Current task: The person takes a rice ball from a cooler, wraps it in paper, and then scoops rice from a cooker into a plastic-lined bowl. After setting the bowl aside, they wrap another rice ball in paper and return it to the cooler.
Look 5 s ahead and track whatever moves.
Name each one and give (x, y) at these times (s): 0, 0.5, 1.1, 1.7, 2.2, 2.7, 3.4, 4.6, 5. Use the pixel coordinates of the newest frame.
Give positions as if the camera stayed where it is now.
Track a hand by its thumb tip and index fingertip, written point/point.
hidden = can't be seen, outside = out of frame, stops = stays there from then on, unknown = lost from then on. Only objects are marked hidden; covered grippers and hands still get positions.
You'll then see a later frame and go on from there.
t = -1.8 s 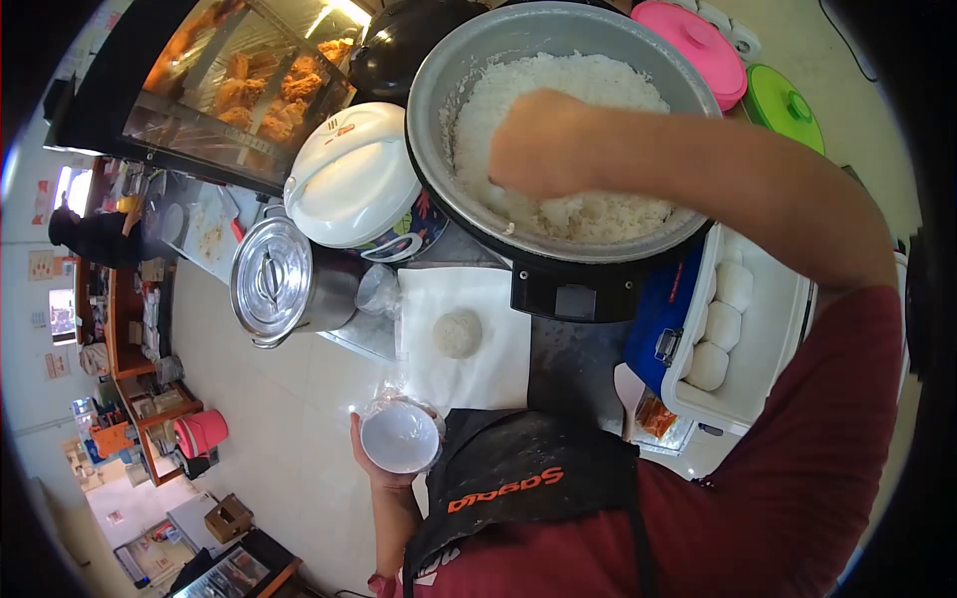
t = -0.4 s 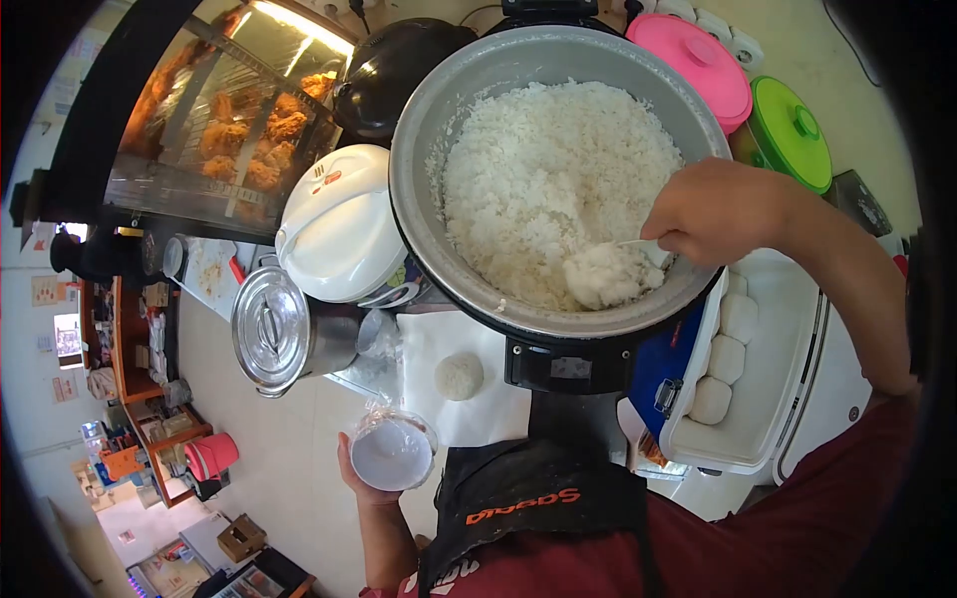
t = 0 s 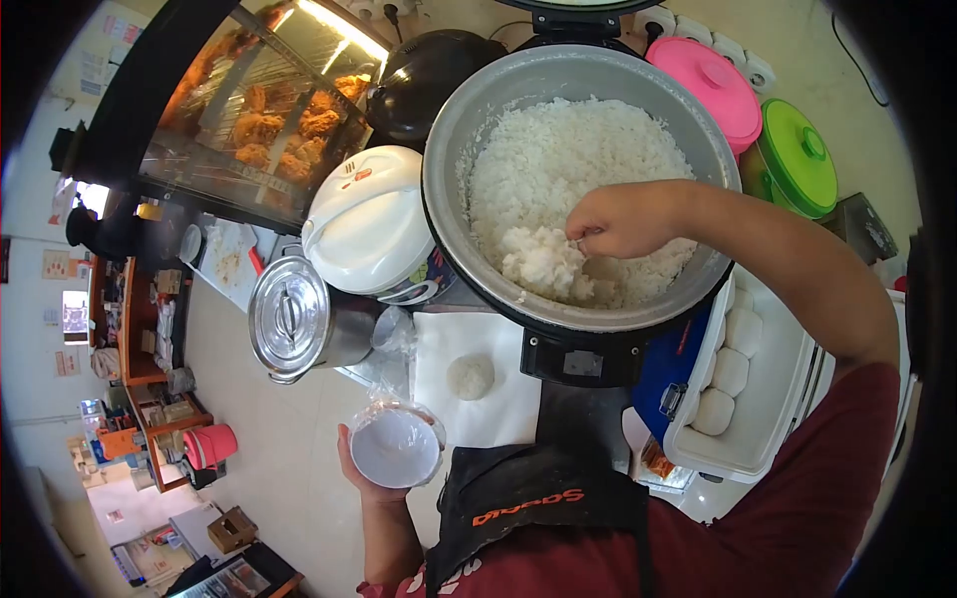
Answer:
plastic-lined white bowl: (396, 447) (468, 195) (495, 183) (381, 311) (382, 326) (517, 214) (560, 218) (473, 241) (515, 261)
white rice paddle: (547, 259) (564, 98) (521, 127) (599, 234) (589, 274) (573, 137) (556, 170) (574, 146) (617, 123)
left hand: (334, 425)/(390, 401) (389, 174)/(449, 144) (399, 149)/(491, 105) (305, 304)/(365, 247) (305, 319)/(361, 263) (434, 180)/(495, 147) (488, 147)/(573, 137) (379, 225)/(450, 173) (424, 209)/(516, 170)
right hand: (588, 252)/(594, 251) (666, 132)/(639, 122) (619, 125)/(624, 131) (683, 233)/(665, 231) (635, 272)/(629, 275) (664, 193)/(635, 140) (645, 195)/(657, 209) (671, 210)/(660, 199) (759, 242)/(728, 224)

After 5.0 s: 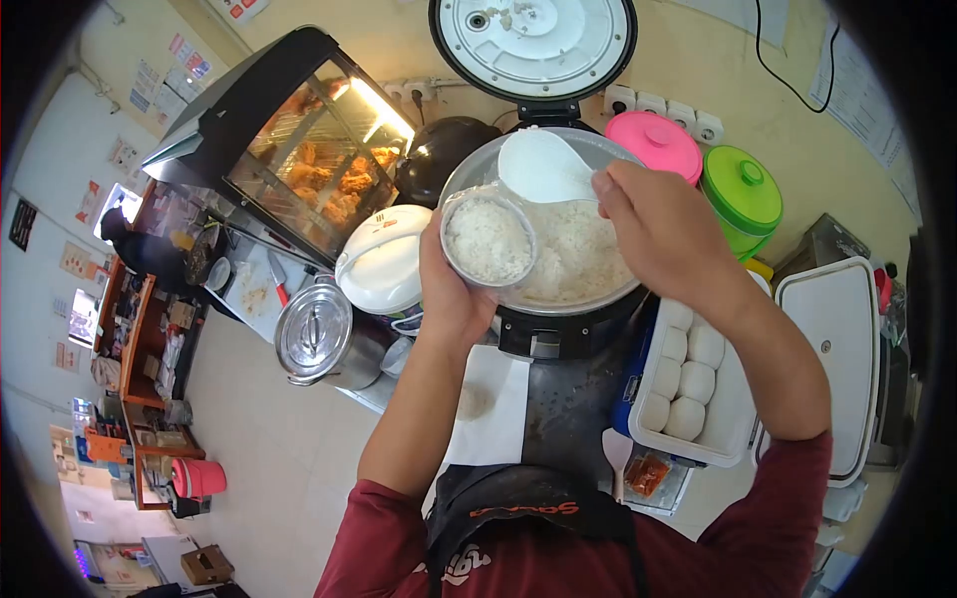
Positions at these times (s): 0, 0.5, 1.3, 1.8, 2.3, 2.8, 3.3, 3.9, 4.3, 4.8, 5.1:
plastic-lined white bowl: (487, 241) (464, 232) (341, 315) (321, 399) (335, 420) (354, 428) (391, 438) (550, 442) (584, 432) stops
white rice paddle: (547, 167) (472, 215) (573, 232) stops
left hand: (440, 207)/(488, 192) (416, 194)/(469, 181) (289, 309)/(326, 280) (283, 394)/(306, 372) (304, 406)/(329, 394) (322, 407)/(357, 403) (366, 411)/(403, 414) (462, 460)/(460, 461) (421, 445)/(423, 436) (430, 452)/(435, 437) (432, 441)/(434, 434)
right hand: (603, 194)/(600, 199) (506, 224)/(536, 243) (586, 238)/(582, 228) (533, 179)/(554, 173) (266, 446)/(273, 398) outside/(197, 542) (337, 553)/(318, 495) (533, 470)/(541, 413) (478, 457)/(477, 447) (472, 458)/(478, 449) (478, 445)/(487, 443)

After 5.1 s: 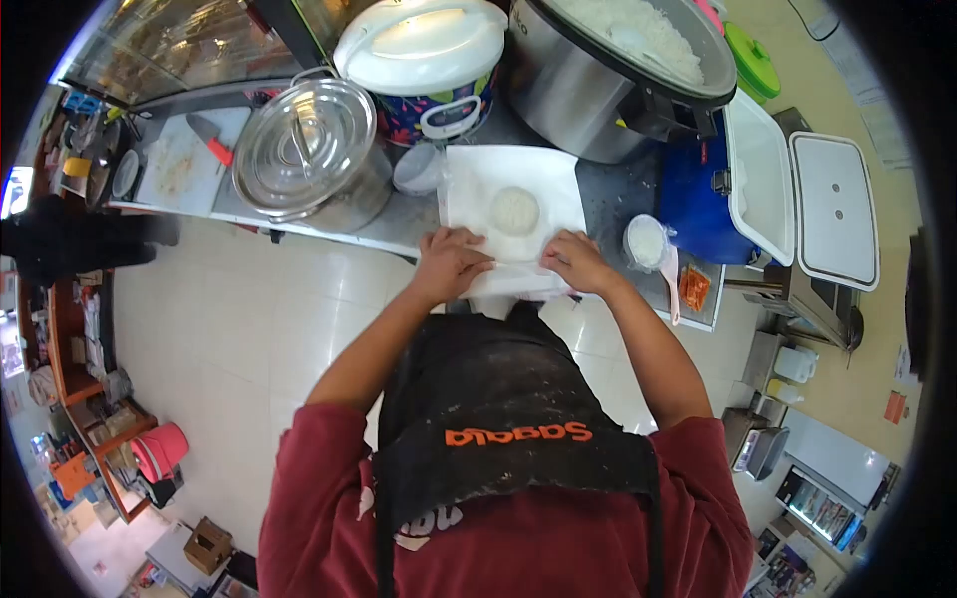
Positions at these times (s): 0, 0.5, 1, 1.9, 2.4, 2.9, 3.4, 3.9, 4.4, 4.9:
white rice ball: (514, 211) (514, 211) (514, 211) hidden hidden (508, 240) (520, 239) stops
white wrapping paper sheet: (514, 220) (514, 219) (516, 229) (508, 219) (510, 226) (510, 244) (516, 238) (512, 229) (515, 237) (517, 235)
left hand: (486, 271)/(486, 261) (483, 265)/(487, 244) (462, 235)/(466, 242) (519, 285)/(513, 241) (525, 275)/(516, 231) (497, 250)/(468, 211) (487, 255)/(488, 248) (486, 230)/(493, 190) (493, 247)/(487, 241) (513, 214)/(492, 234)
right hand: (543, 265)/(548, 262) (577, 264)/(571, 254) (593, 245)/(590, 248) (515, 194)/(515, 171) (527, 220)/(526, 215) (540, 267)/(536, 237) (546, 267)/(549, 253) (541, 237)/(544, 218) (548, 242)/(551, 235) (534, 251)/(539, 242)

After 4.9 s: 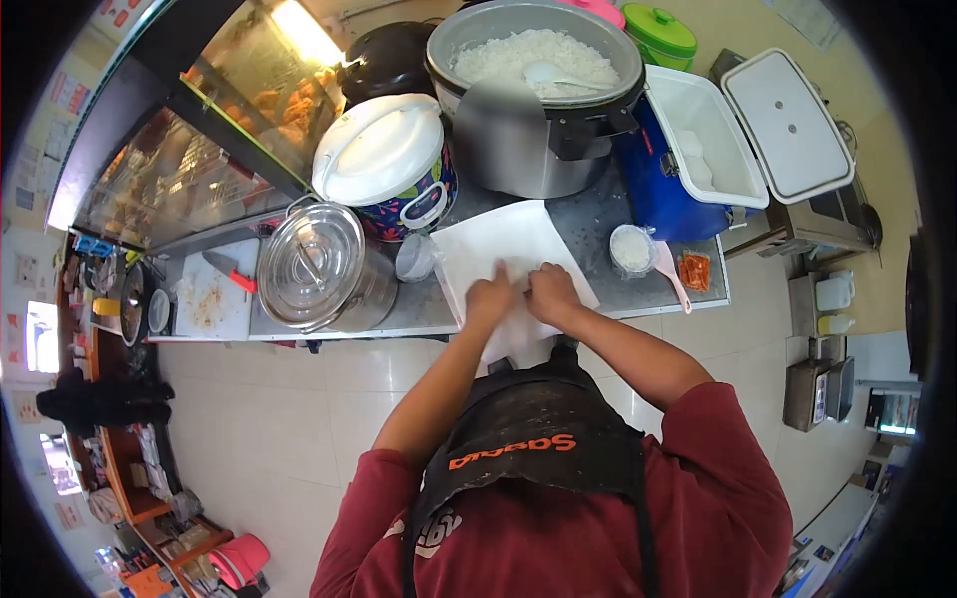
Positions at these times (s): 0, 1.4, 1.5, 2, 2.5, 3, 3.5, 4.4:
plastic-lined white bowl: (631, 250) (631, 250) (631, 250) (631, 250) (631, 250) (631, 250) (631, 250) (554, 294)
white rice ball: (517, 287) (760, 76) (723, 73) (677, 115) (677, 139) (673, 129) (676, 126) hidden
white wrapping paper sheet: (517, 287) (759, 77) (722, 75) (676, 116) (676, 140) (672, 129) (676, 126) hidden
left hand: (506, 270)/(495, 293) (708, 129)/(690, 125) (700, 131)/(683, 130) (699, 156)/(682, 140) (709, 189)/(688, 163) (678, 207)/(666, 202) (529, 280)/(520, 282) (486, 257)/(547, 255)
right hand: (533, 296)/(535, 286) (754, 60)/(764, 61) (712, 61)/(726, 57) (663, 104)/(690, 106) (664, 114)/(684, 114) (684, 132)/(686, 131) (686, 119)/(692, 120) (552, 253)/(554, 228)

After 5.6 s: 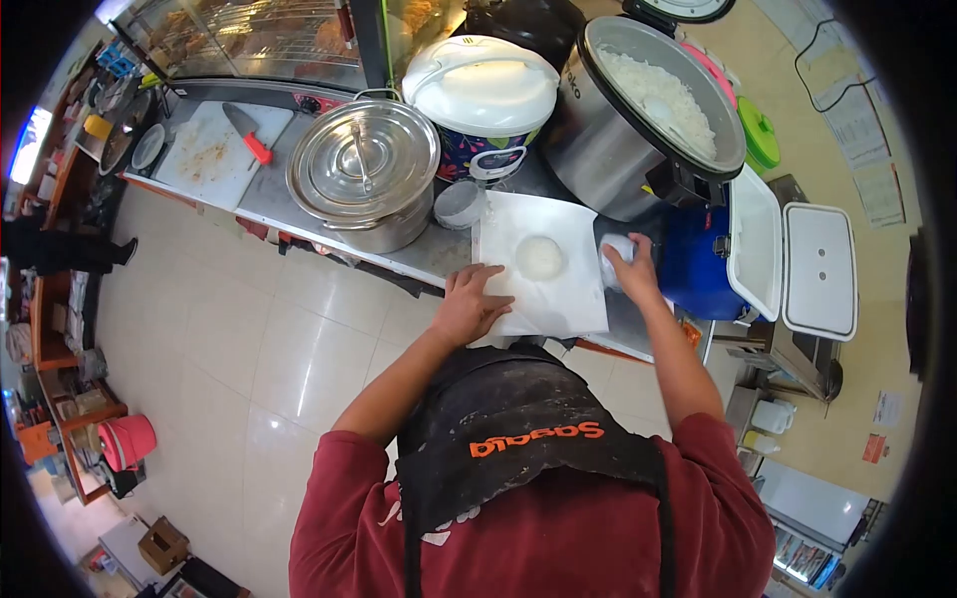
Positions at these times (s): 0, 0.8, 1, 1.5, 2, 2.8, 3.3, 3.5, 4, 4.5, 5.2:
plastic-lined white bowl: (616, 259) (625, 280) stops
white rice ball: (538, 257) (538, 257) (541, 285) hidden hidden hidden hidden hidden (531, 289) (539, 290) (539, 287)
white wrapping paper sheet: (538, 266) (535, 268) (538, 297) (536, 280) (534, 263) (535, 289) (536, 277) (533, 280) (529, 292) (533, 295) (536, 287)
left hand: (506, 312)/(512, 301) (498, 313)/(506, 299) (490, 327)/(502, 319) (494, 260)/(481, 271) (536, 330)/(547, 296) (532, 327)/(541, 297) (534, 328)/(541, 292) (536, 327)/(544, 292) (523, 298)/(514, 261) (512, 301)/(512, 293) (515, 275)/(515, 270)
right hand: (602, 249)/(629, 233) (596, 326)/(592, 316) (599, 334)/(601, 328) (590, 280)/(598, 292) (550, 249)/(546, 223) (554, 308)/(551, 299) (555, 260)/(551, 254) (554, 280)/(555, 280) (565, 314)/(560, 289) (562, 316)/(564, 308) (567, 288)/(567, 278)

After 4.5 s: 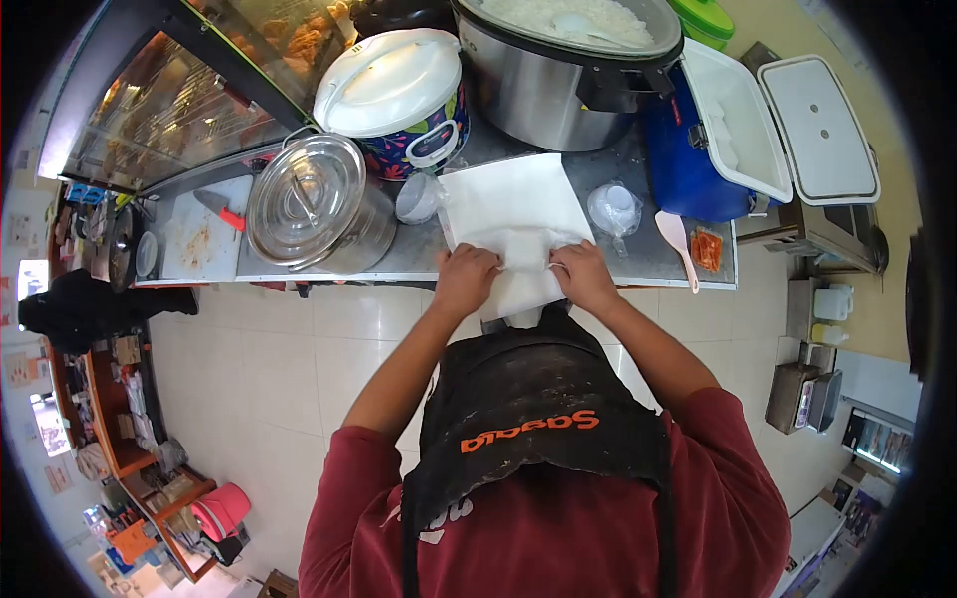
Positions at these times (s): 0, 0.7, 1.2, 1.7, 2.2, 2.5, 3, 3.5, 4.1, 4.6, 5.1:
plastic-lined white bowl: (613, 208) (613, 208) (613, 208) (613, 208) (613, 208) (613, 208) (613, 208) (613, 208) (613, 208) (609, 196) (512, 262)
white rice ball: (523, 251) (526, 247) (526, 257) (513, 239) (549, 233) (626, 218) (690, 87) (676, 97) hidden hidden hidden
white wrapping paper sheet: (523, 257) (526, 247) (526, 260) (513, 239) (553, 231) (634, 216) (697, 86) (679, 96) hidden hidden hidden
left hand: (497, 272)/(494, 264) (495, 244)/(494, 239) (523, 292)/(499, 255) (503, 214)/(520, 238) (553, 236)/(556, 223) (640, 246)/(622, 197) (649, 203)/(631, 178) (526, 243)/(502, 235) (513, 240)/(477, 225) (534, 228)/(493, 211) (460, 240)/(520, 225)
right hand: (555, 269)/(555, 260) (553, 238)/(550, 228) (556, 269)/(549, 246) (531, 250)/(534, 243) (579, 221)/(557, 229) (643, 222)/(624, 199) (697, 66)/(714, 81) (671, 71)/(675, 84) (721, 113)/(721, 106) (598, 195)/(619, 173) (603, 22)/(595, 21)

